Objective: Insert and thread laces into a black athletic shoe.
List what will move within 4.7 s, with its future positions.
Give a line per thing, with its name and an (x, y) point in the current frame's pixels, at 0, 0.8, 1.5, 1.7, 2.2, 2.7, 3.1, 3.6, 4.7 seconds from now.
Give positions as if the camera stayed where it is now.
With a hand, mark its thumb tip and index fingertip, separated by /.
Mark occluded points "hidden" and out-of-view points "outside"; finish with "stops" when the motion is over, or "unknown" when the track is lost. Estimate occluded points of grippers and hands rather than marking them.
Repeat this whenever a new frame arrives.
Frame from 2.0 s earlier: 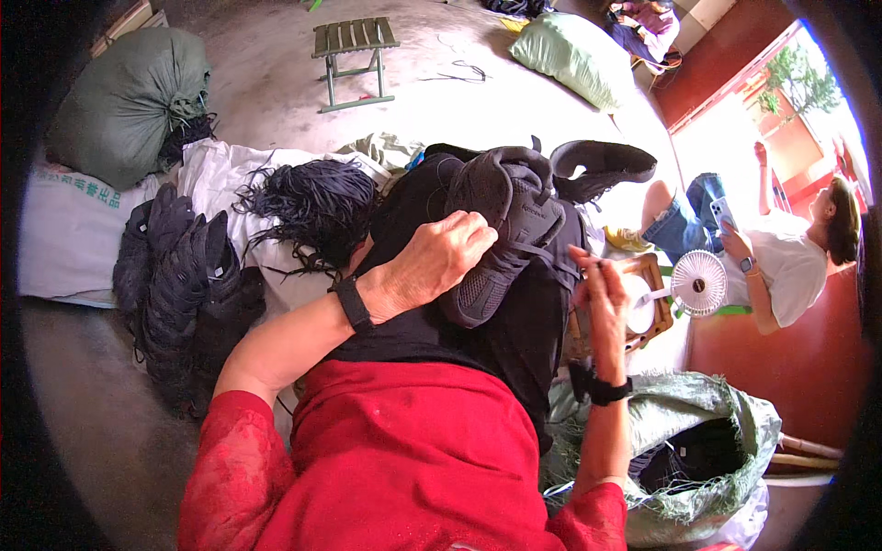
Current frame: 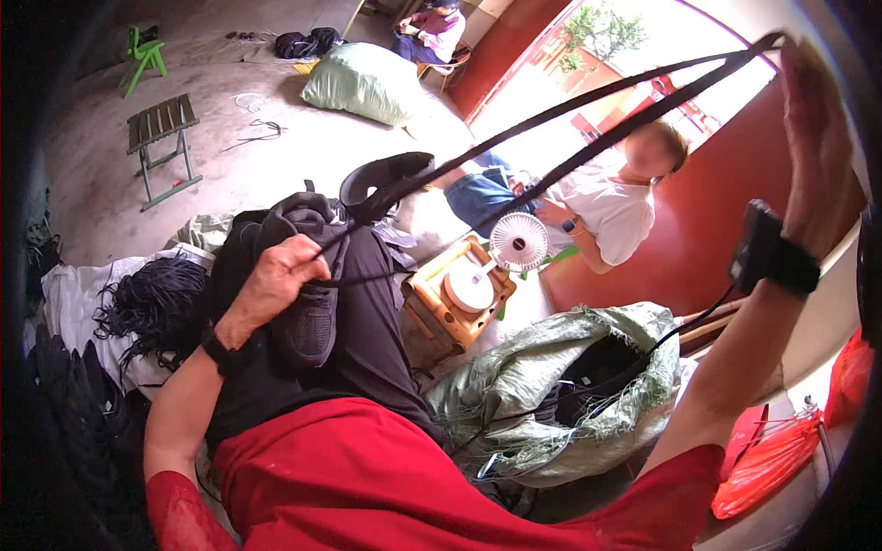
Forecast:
black flat shoelace: (565, 138) (266, 256) (302, 276) (322, 281) (321, 285) (323, 286) (336, 287) (354, 284) (339, 273)
left hand: (324, 269)/(322, 275) (107, 196)/(114, 194) (110, 271)/(115, 270) (192, 265)/(200, 258) (291, 279)/(285, 280) (286, 271)/(283, 272) (286, 274)/(288, 271) (293, 283)/(297, 277) (293, 275)/(294, 267)

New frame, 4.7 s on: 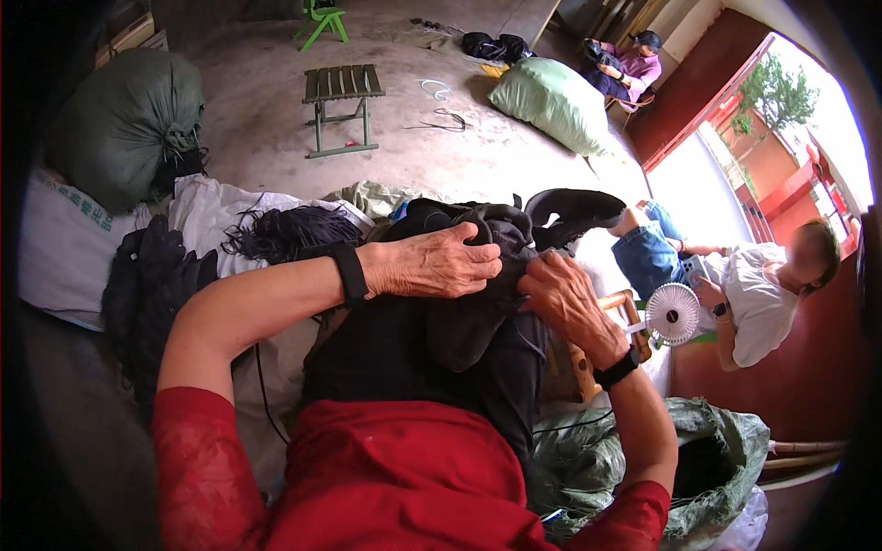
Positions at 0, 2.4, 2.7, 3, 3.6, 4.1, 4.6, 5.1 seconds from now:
black flat shoelace: (510, 292) (525, 307) (517, 312) (510, 318) (535, 312) (488, 302) (490, 305) (490, 282)
left hand: (467, 280)/(470, 272) (500, 315)/(496, 304) (493, 316)/(493, 312) (497, 315)/(497, 309) (500, 306)/(525, 276) (467, 280)/(471, 269) (463, 287)/(454, 278) (520, 269)/(514, 277)
right hand: (526, 307)/(527, 288) (558, 311)/(550, 312) (526, 319)/(520, 318) (521, 321)/(514, 322) (563, 304)/(555, 300) (540, 325)/(537, 314) (503, 319)/(500, 315) (491, 286)/(484, 276)

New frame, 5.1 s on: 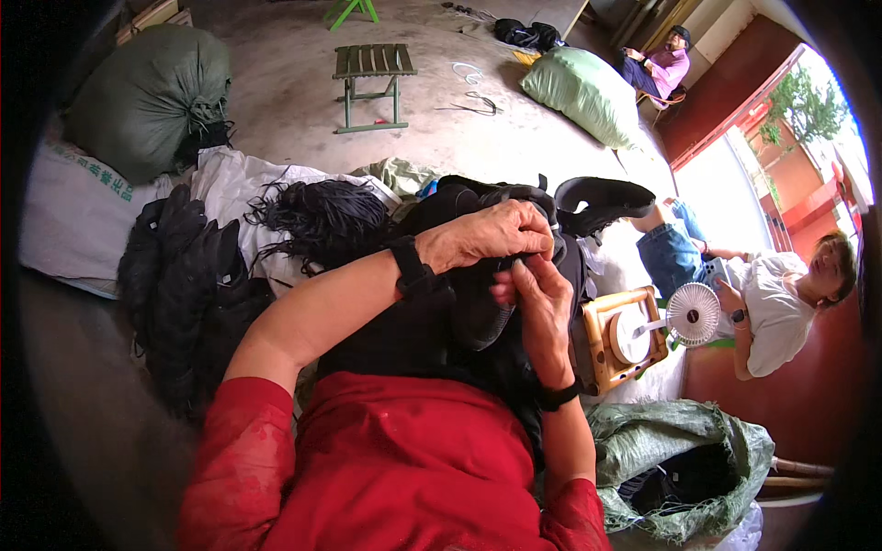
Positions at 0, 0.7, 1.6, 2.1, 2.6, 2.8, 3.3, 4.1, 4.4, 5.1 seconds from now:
black flat shoelace: (518, 262) (661, 289) (512, 277) (519, 283) (513, 280) (511, 277) (526, 260) (445, 211) (446, 175) (407, 152)
left hand: (550, 250)/(543, 258) (485, 262)/(487, 259) (501, 168)/(511, 162) (516, 222)/(518, 217) (530, 241)/(534, 222) (537, 253)/(532, 236) (532, 248)/(543, 217) (389, 130)/(392, 153) (372, 53)/(389, 75) (285, 10)/(295, 8)
right hand: (519, 266)/(513, 255) (821, 322)/(821, 313) (588, 302)/(588, 294) (533, 279)/(536, 279) (524, 273)/(522, 279) (519, 274)/(525, 282) (541, 241)/(547, 259) (578, 283)/(570, 278) (555, 282)/(555, 274) (527, 285)/(541, 279)

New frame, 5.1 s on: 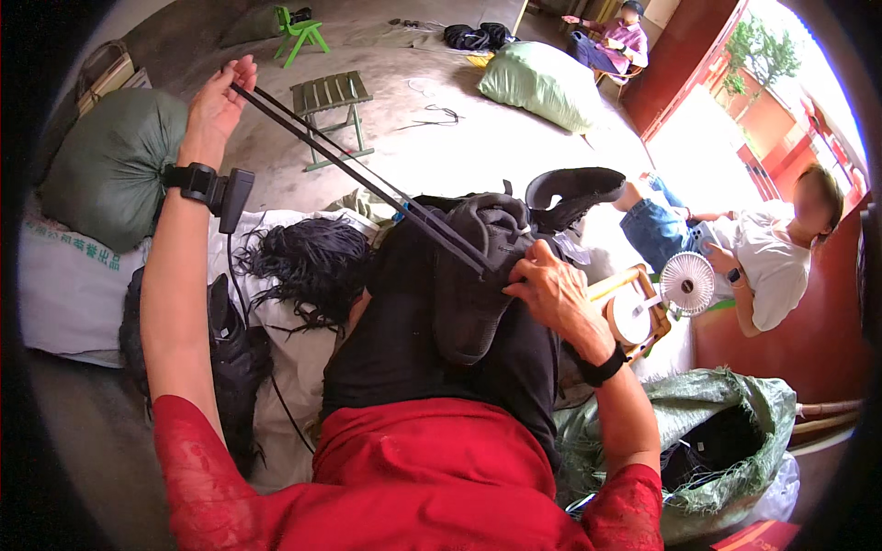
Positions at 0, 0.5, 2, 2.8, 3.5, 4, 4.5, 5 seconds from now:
black flat shoelace: (372, 182) (366, 206) (388, 136) (519, 259) (548, 289) (485, 272) (534, 256) (502, 281)
right hand: (510, 293)/(522, 284) (538, 223)/(537, 192) (410, 278)/(384, 232) unknown

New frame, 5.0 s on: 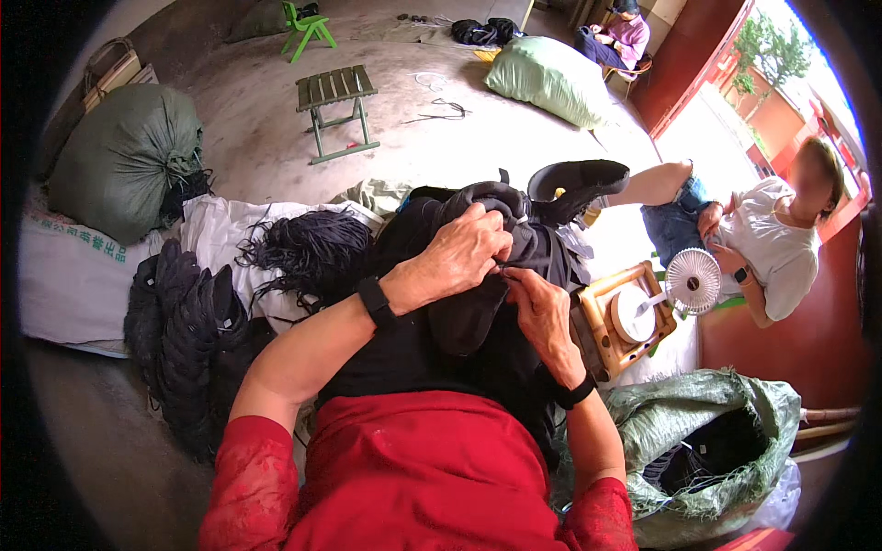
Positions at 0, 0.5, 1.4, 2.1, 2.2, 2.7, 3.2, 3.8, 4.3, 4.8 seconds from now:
black flat shoelace: (499, 271) (503, 265) (518, 282) (488, 288) (494, 272) (498, 254) (498, 266) (496, 282) (503, 283) (504, 282)
left hand: (492, 264)/(497, 255) (499, 258)/(490, 247) (486, 268)/(495, 261) (464, 327)/(446, 336) (462, 281)/(442, 303) (431, 175)/(427, 188) (456, 262)/(462, 224) (457, 287)/(465, 238) (464, 280)/(490, 248) (469, 283)/(495, 259)
right hand: (509, 283)/(509, 274) (511, 277)/(520, 270) (517, 286)/(517, 278) (510, 273)/(514, 273) (509, 273)/(512, 271) (553, 279)/(544, 272) (554, 315)/(539, 279) (507, 293)/(513, 290) (523, 278)/(524, 278) (504, 348)/(500, 330)

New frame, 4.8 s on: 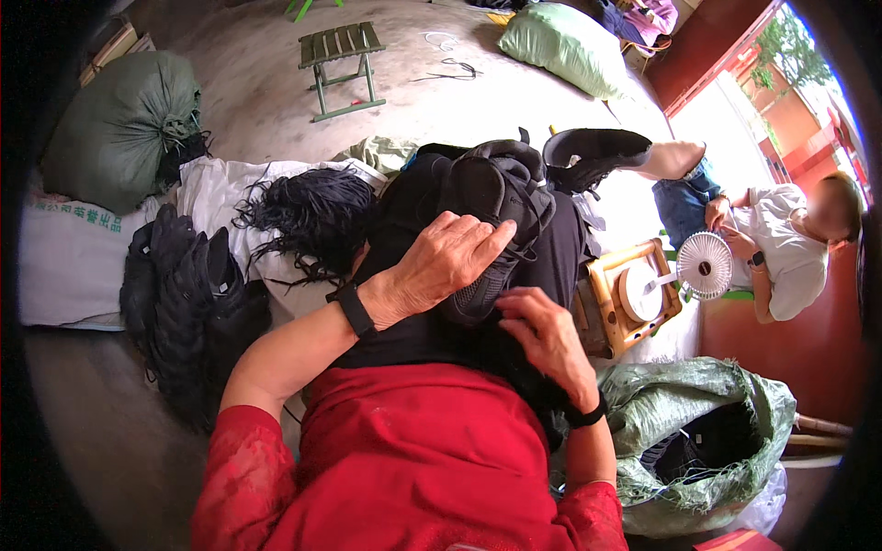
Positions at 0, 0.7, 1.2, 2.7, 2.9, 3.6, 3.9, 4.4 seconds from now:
black flat shoelace: (520, 251) (516, 257) (501, 269) (500, 259) stops
left hand: (480, 250)/(511, 226) (479, 250)/(502, 231) (480, 278)/(497, 254) (480, 239)/(483, 223) (480, 248)/(486, 231) (471, 262)/(495, 242) (477, 254)/(500, 234) (471, 266)/(484, 252)
right hand: (513, 321)/(510, 301) (519, 290)/(518, 276) (511, 295)/(510, 283) (502, 294)/(509, 290) (507, 293)/(510, 287) (517, 307)/(520, 303) (523, 296)/(522, 292) (522, 298)/(522, 294)

